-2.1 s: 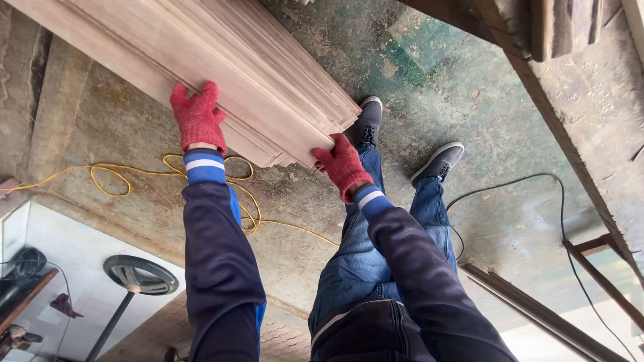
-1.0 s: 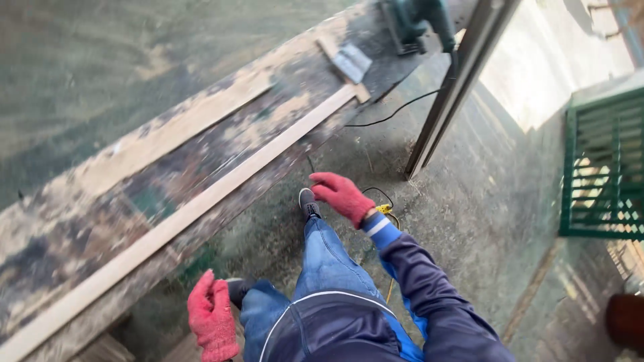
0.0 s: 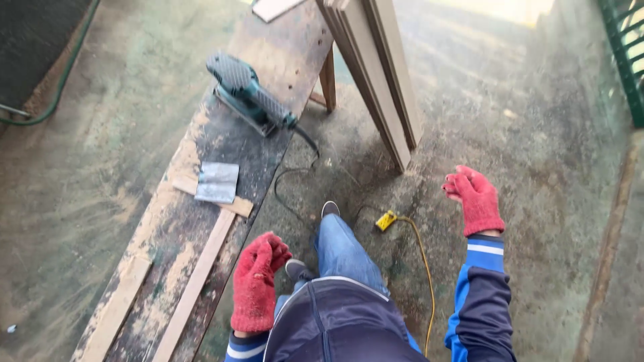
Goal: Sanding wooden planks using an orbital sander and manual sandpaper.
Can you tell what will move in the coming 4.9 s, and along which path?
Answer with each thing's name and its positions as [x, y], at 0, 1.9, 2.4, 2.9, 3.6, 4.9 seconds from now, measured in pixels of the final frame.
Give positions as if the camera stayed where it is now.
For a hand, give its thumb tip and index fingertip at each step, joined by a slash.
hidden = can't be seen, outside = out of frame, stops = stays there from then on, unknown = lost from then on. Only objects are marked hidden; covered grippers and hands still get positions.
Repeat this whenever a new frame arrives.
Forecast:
left hand: [263, 250]/[270, 238] [367, 312]/[363, 295] outside outside outside outside

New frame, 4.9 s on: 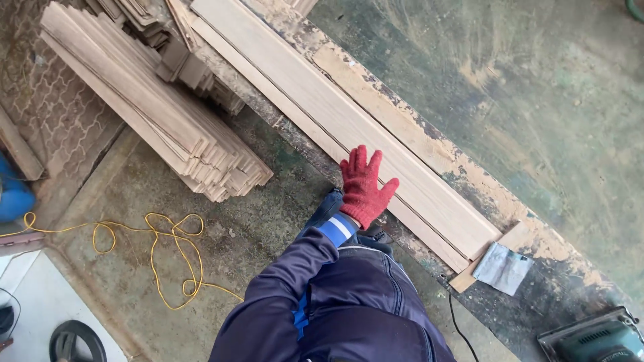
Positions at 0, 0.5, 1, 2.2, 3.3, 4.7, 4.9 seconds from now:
long pale wooden plank: [342, 123] [347, 141] [314, 145] stops
teal orbital sander: [596, 344] [543, 282] [503, 236] [262, 124] [85, 58] [353, 160] [345, 158]
left hand: [398, 182]/[379, 151] [376, 184]/[366, 161] [346, 286]/[405, 265] [342, 153]/[350, 151] [172, 73]/[202, 83] [369, 203]/[388, 217] [369, 204]/[388, 215]

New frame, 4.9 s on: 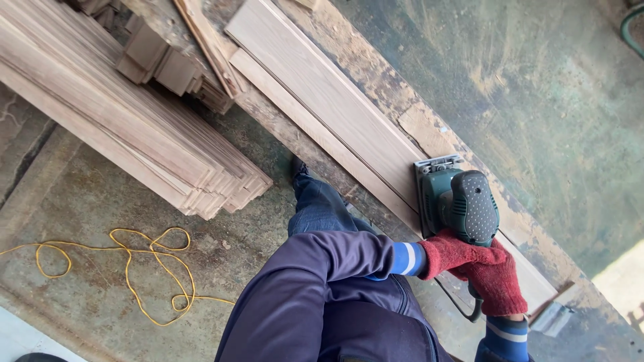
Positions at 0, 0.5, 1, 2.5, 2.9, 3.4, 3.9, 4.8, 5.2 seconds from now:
teal orbital sander: [459, 203] [349, 124] [236, 57] [490, 227] [465, 196] [453, 181] [503, 250] [549, 290] [500, 246]
left hand: [496, 259]/[487, 258] [403, 158]/[386, 158] [286, 68]/[292, 80] [531, 290]/[511, 281] [505, 250]/[487, 226] [463, 194]/[458, 203] [516, 286]/[507, 282] [604, 339]/[545, 317] [538, 280]/[528, 271]
right hand: [463, 256]/[468, 247] [364, 169]/[378, 162] [261, 95]/[281, 90] [477, 274]/[485, 269] [477, 236]/[476, 222] [452, 223]/[457, 218] [504, 293]/[505, 285] [545, 327]/[546, 323] [499, 284]/[500, 279]

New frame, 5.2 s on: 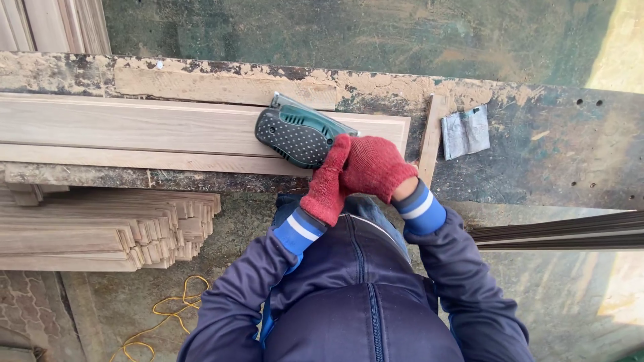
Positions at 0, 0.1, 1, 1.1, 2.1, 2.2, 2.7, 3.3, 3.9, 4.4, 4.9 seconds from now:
teal orbital sander: [300, 134] [298, 135] [344, 149] [321, 141] [352, 145] [374, 142] [392, 153] [277, 140] [142, 141] [22, 147] outside
left hand: [344, 144]/[357, 137] [342, 139]/[352, 134] [401, 152]/[400, 164] [376, 145]/[378, 156] [411, 143]/[410, 157] [436, 150]/[431, 165] [442, 192]/[435, 185] [322, 151]/[331, 152] [177, 133]/[206, 132] outside/[51, 146] outside
right hand: [333, 170]/[350, 161] [333, 168]/[350, 155] [393, 170]/[391, 160] [363, 167]/[363, 152] [384, 185]/[398, 167] [402, 191]/[415, 174] [416, 196]/[428, 183] [301, 189]/[312, 161] [142, 181]/[173, 154] [151, 194]/[147, 160] [184, 191]/[185, 166]

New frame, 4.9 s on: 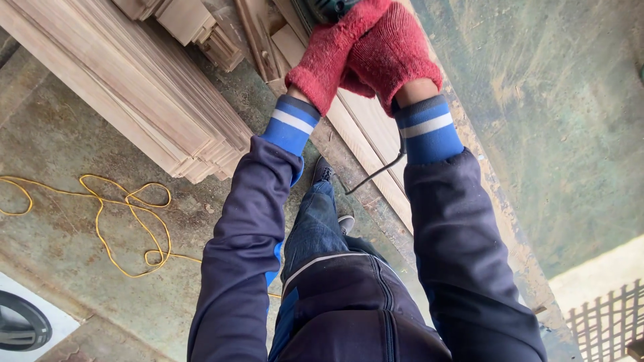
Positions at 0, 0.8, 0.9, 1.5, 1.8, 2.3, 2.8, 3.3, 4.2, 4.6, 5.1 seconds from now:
teal orbital sander: [330, 8] [456, 120] [465, 136] [507, 237] [537, 273] [496, 234] [497, 233] [519, 280] [573, 352] [571, 340] [565, 337]
folded grey-blue sandpaper: [580, 308] [580, 308] [580, 308] [580, 308] [580, 308] [580, 308] [580, 308] [580, 308] [580, 308] [580, 308] [596, 316]
left hand: [372, 16]/[382, 25] [541, 190]/[524, 175] [557, 211]/[544, 197] [615, 333]/[567, 305] outside/[579, 338] [573, 321]/[549, 306] [570, 320]/[552, 314] outside [579, 348]/[573, 340] [535, 247]/[528, 235] [527, 216]/[515, 197]
right hand: [388, 173]/[403, 153] [486, 211]/[500, 198] [501, 226]/[513, 216] [544, 303]/[543, 297] [551, 315]/[549, 314] [557, 311]/[546, 308] [575, 328]/[565, 318] outside/[573, 360] outside outside [570, 301]/[584, 304]

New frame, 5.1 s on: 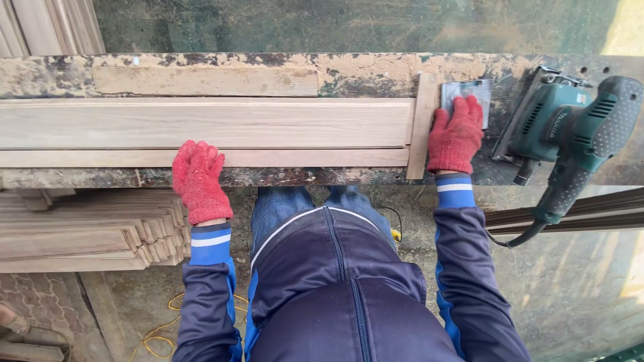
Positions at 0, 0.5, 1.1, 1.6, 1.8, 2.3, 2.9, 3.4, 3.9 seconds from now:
folded grey-blue sandpaper: [466, 103] [486, 94] [245, 125] [247, 119] [329, 117] [378, 120] [319, 112] [388, 125] [318, 122]
left hand: [201, 149]/[188, 144] [151, 82]/[111, 51] [144, 86]/[110, 52] [143, 84]/[110, 52] [141, 81]/[108, 51] [143, 81]/[109, 51] [144, 82]/[111, 52] [147, 89]/[108, 55] [145, 88]/[107, 56]
right hand: [439, 113]/[455, 100] [455, 103]/[460, 98] [198, 136]/[209, 104] [199, 136]/[215, 96] [289, 121]/[308, 91] [331, 112]/[362, 93] [269, 122]/[292, 86] [329, 119]/[365, 97] [269, 145]/[275, 109]

